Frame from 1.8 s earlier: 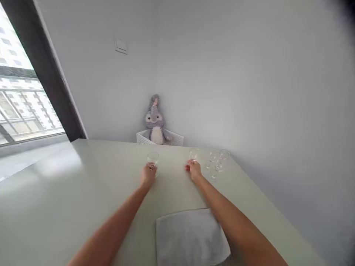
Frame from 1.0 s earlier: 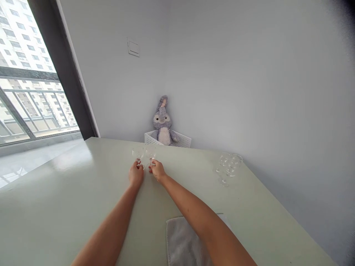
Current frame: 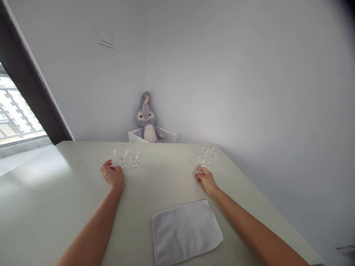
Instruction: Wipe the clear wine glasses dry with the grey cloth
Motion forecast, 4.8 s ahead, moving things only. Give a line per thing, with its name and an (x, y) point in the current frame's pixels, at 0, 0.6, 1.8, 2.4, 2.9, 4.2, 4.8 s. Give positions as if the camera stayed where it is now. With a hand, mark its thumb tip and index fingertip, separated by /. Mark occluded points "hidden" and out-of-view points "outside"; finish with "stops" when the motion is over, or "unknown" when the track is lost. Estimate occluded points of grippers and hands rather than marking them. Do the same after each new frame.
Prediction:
clear wine glass: (201, 163) (179, 167) (117, 163) stops
clear wine glass: (204, 154) (203, 155) (136, 162) (134, 162) (132, 164) stops
clear wine glass: (213, 154) (213, 154) (213, 154) (213, 154) (213, 154) (130, 175) (125, 172)
left hand: (117, 168)/(112, 161) (170, 179)/(168, 170) (122, 172)/(121, 167) (123, 174)/(120, 167) (115, 175)/(107, 167) (106, 175)/(96, 176) (102, 177)/(103, 175)
right hand: (198, 175)/(198, 168) (197, 161)/(200, 155) (136, 170)/(134, 168) (134, 174)/(135, 164) (172, 168)/(173, 162) (129, 187)/(128, 184) (138, 180)/(140, 168)

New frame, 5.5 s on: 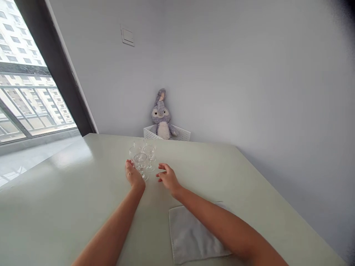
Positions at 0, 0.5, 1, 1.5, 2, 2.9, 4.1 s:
grey cloth: (195, 235) (195, 221) (182, 161) (238, 161) (217, 168) (249, 204) (184, 196)
right hand: (161, 176)/(158, 166) (205, 235)/(189, 227) (182, 164)/(179, 160) (232, 160)/(230, 157) (214, 168)/(211, 163) (246, 210)/(240, 199) (185, 199)/(181, 195)

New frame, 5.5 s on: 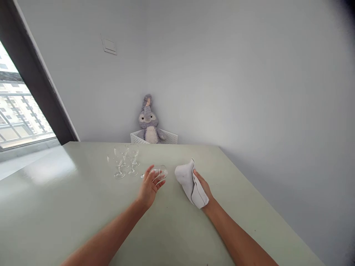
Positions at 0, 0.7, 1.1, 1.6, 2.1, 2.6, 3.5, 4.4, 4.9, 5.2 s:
grey cloth: (190, 183) (171, 197) (172, 198) (173, 200) (185, 202) (172, 200) (173, 203) (173, 202) (179, 201) (176, 203)
clear wine glass: (158, 174) (169, 174) (174, 178) (174, 179) (173, 180) (173, 181) (173, 183) (174, 183) (176, 179) (175, 180)
left hand: (153, 171)/(154, 166) (169, 177)/(168, 167) (174, 183)/(175, 172) (170, 178)/(173, 171) (173, 183)/(176, 173) (171, 180)/(176, 174) (173, 182)/(175, 176) (173, 183)/(176, 175) (173, 182)/(177, 173) (170, 178)/(173, 171)
right hand: (195, 171)/(188, 170) (177, 186)/(173, 174) (180, 183)/(175, 181) (176, 191)/(173, 189) (182, 183)/(178, 184) (176, 191)/(172, 189) (175, 192)/(170, 184) (176, 192)/(172, 186) (182, 184)/(179, 182) (178, 188)/(174, 184)

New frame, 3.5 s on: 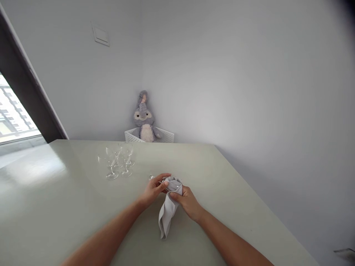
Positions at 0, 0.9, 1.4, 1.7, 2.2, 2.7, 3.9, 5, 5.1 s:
grey cloth: (169, 205) (169, 204) (175, 203) (172, 204) (170, 197) (171, 198) (190, 174) (165, 193) (167, 194)
clear wine glass: (169, 183) (170, 184) (172, 179) (171, 181) (170, 178) (168, 179) (167, 183) (165, 168) (166, 169)
left hand: (169, 182)/(171, 176) (169, 183)/(172, 175) (169, 182)/(173, 173) (165, 179)/(169, 170) (165, 180)/(169, 172) (165, 178)/(167, 170) (166, 184)/(164, 190) (162, 181)/(167, 181) (162, 182)/(167, 184)
right hand: (171, 194)/(165, 185) (172, 193)/(168, 187) (178, 185)/(175, 183) (174, 189)/(170, 185) (172, 187)/(169, 185) (173, 192)/(168, 187) (194, 177)/(189, 180) (171, 174)/(166, 173) (170, 175)/(167, 173)

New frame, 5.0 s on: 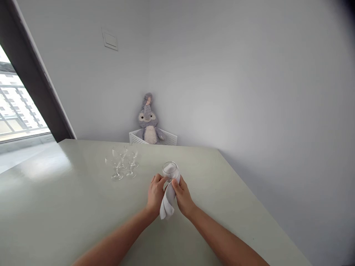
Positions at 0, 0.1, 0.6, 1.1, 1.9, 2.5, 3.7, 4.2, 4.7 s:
grey cloth: (169, 197) (171, 198) (173, 209) (167, 200) (163, 220) (163, 220) (162, 214) (172, 182) (172, 187)
clear wine glass: (129, 165) (129, 165) (129, 165) (129, 165) (129, 165) (129, 165) (130, 164) (138, 164) (158, 172)
clear wine glass: (170, 174) (171, 174) (164, 179) (158, 181) (173, 176) (212, 156) stops
left hand: (166, 185)/(171, 185) (167, 186)/(171, 188) (169, 180)/(163, 171) (167, 184)/(153, 171) (177, 190)/(163, 169) (164, 182)/(162, 175) (136, 169)/(128, 165) (132, 168)/(138, 168) (151, 170)/(152, 169)
right hand: (176, 179)/(170, 177) (174, 180)/(171, 177) (169, 191)/(166, 191) (173, 185)/(167, 182) (174, 180)/(171, 179) (208, 161)/(207, 164) (158, 195)/(168, 200) (185, 178)/(183, 174) unknown

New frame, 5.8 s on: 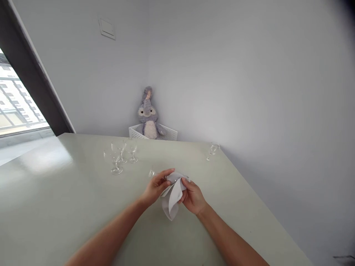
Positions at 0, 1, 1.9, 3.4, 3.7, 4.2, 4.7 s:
grey cloth: (174, 194) (176, 194) (180, 191) (180, 183) (171, 199) (178, 181) (166, 206)
clear wine glass: (169, 177) (170, 177) (175, 182) (178, 175) (168, 179) (152, 168) (145, 166)
left hand: (170, 182)/(171, 170) (171, 182)/(174, 170) (167, 185)/(169, 176) (173, 188)/(176, 173) (169, 181)/(171, 170) (156, 169)/(151, 163) (158, 171)/(146, 159)
right hand: (182, 179)/(173, 185) (182, 179)/(177, 186) (180, 189)/(178, 191) (175, 185)/(171, 180) (174, 189)/(172, 195) (182, 180)/(178, 181) (171, 190)/(166, 197)

